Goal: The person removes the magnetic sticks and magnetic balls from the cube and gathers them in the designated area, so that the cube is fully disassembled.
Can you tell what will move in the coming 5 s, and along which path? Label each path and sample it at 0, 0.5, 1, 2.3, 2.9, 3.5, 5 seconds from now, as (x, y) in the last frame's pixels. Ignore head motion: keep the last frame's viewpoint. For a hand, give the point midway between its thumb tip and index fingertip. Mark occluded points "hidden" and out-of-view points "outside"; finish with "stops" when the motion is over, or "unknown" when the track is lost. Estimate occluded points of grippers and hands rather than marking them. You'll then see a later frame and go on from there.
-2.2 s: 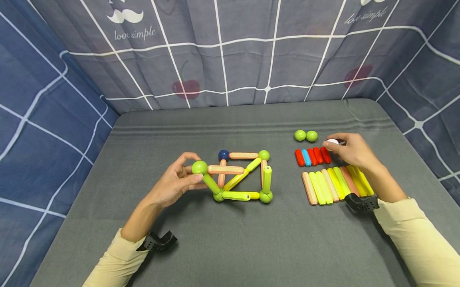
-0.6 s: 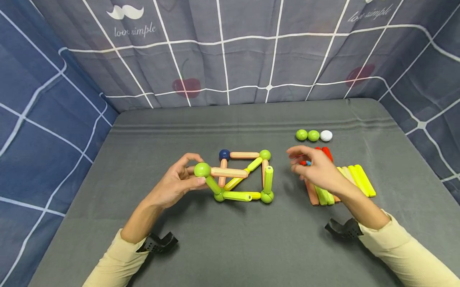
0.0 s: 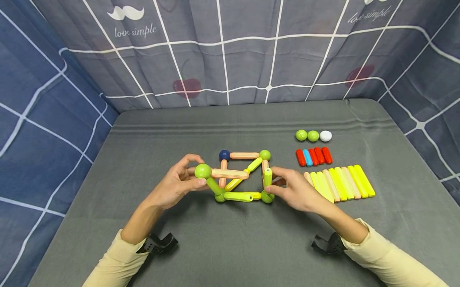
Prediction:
long yellow-green magnetic stick: (268, 179) (268, 181) (278, 175) (378, 173) (371, 178) stops
right hand: (264, 189) (263, 189) (273, 184) (374, 165) (373, 170) (371, 165) (255, 200)

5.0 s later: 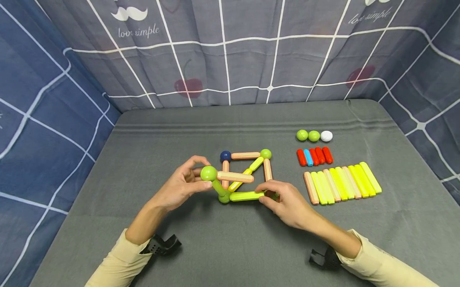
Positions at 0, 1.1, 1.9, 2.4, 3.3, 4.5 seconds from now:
long yellow-green magnetic stick: (247, 196) (297, 187) (365, 178) (381, 171) (378, 177) (378, 178)
right hand: (256, 199) (304, 175) (365, 164) (376, 158) (376, 167) (270, 182)

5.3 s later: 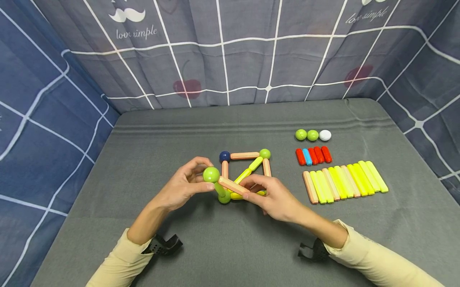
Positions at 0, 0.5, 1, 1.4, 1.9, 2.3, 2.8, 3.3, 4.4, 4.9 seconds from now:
long peach magnetic stick: (234, 187) (236, 186) (247, 180) (261, 176) (291, 174) (299, 181) (310, 181) (333, 179) (385, 173) (383, 175)
right hand: (238, 194) (238, 192) (251, 188) (268, 184) (290, 174) (299, 179) (308, 178) (329, 173) (390, 168) (387, 170)

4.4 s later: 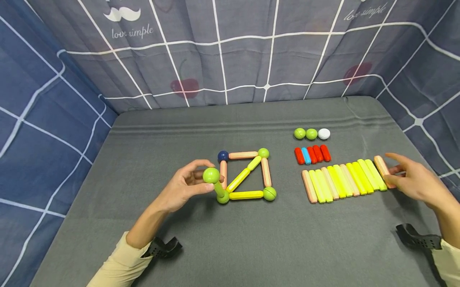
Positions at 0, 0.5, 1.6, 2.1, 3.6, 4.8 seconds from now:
green magnetic ball: (211, 175) (211, 176) (214, 176) (217, 176) (233, 177) (314, 147)
left hand: (212, 180) (212, 180) (218, 185) (222, 186) (220, 191) (225, 190)
right hand: (389, 167) (387, 168) (284, 172) (226, 171) (230, 181) (314, 145)

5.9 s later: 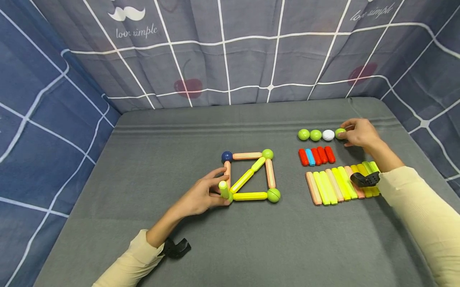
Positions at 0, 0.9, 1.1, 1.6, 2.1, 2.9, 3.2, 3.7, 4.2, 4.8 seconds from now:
long yellow-green magnetic stick: (224, 190) (224, 191) (225, 191) (225, 192) (225, 188) (247, 191) (249, 191) (271, 189) (309, 188) (393, 175)
right hand: (341, 131) (344, 131) (335, 137) (272, 173) (216, 191) (250, 190) (254, 190) (274, 177) (311, 173) (400, 157)

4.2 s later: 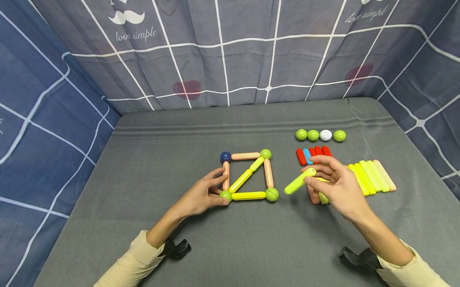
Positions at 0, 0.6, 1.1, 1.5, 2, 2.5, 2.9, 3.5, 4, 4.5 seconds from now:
long yellow-green magnetic stick: (300, 181) (384, 171) (398, 170) (393, 172) (391, 174) (386, 170) stops
right hand: (308, 171) (395, 155) (398, 156) (392, 159) (393, 159) (351, 171) (289, 194) (265, 199) stops

